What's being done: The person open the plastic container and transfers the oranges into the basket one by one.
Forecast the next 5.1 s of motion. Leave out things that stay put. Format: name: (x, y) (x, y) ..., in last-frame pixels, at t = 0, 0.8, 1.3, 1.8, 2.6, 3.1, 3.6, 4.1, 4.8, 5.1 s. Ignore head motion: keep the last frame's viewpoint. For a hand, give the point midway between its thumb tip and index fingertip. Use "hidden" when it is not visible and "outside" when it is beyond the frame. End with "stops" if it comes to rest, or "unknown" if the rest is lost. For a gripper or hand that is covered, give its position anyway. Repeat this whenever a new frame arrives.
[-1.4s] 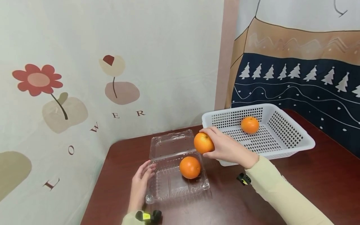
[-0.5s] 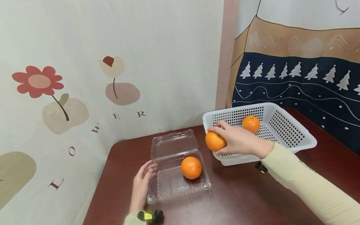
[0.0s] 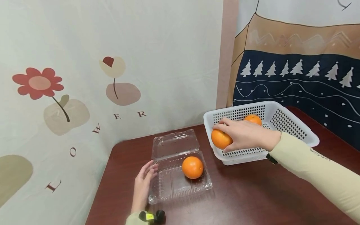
orange: (222, 138) (225, 134) (227, 133) (227, 129) (227, 126) (227, 126) (227, 126) (231, 127) stops
right hand: (213, 141) (217, 137) (221, 135) (221, 131) (221, 128) (221, 127) (221, 127) (225, 128) (224, 130) (224, 131)

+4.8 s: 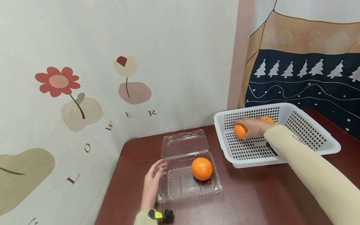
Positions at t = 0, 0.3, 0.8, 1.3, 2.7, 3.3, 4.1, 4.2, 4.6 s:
right hand: (235, 132) (236, 132) (237, 132) (236, 131) (239, 130) (236, 126) (231, 130) (230, 132) (228, 137)

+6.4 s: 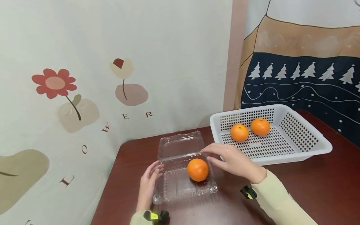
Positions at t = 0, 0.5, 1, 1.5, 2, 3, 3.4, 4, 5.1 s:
right hand: (200, 157) (196, 156) (194, 159) (188, 165) (189, 168) (190, 173) (190, 175) (189, 176) (187, 179)

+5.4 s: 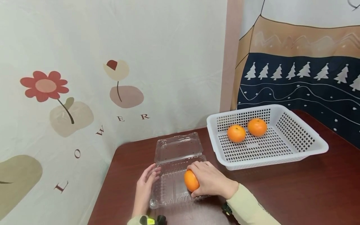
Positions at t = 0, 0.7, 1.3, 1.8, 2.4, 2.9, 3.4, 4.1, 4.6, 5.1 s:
right hand: (184, 184) (185, 182) (182, 181) (182, 185) (178, 183) (181, 178) (181, 179) (177, 181) stops

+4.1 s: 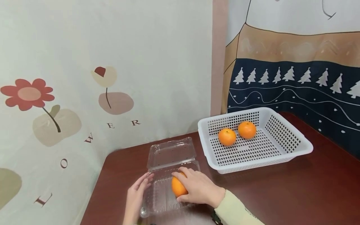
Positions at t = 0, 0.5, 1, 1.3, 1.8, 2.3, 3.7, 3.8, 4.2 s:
orange: (181, 185) (181, 185) (180, 185) (180, 186) (180, 185) (179, 181) (181, 174) stops
right hand: (170, 187) (171, 187) (170, 187) (170, 188) (171, 187) (170, 184) (171, 175) stops

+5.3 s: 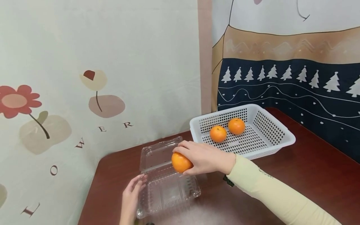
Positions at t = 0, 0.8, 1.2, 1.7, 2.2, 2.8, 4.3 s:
orange: (182, 161) (186, 160) (189, 161) (195, 162) (201, 160) (213, 152) (228, 130)
right hand: (173, 165) (178, 164) (181, 165) (187, 167) (193, 163) (204, 154) (221, 132)

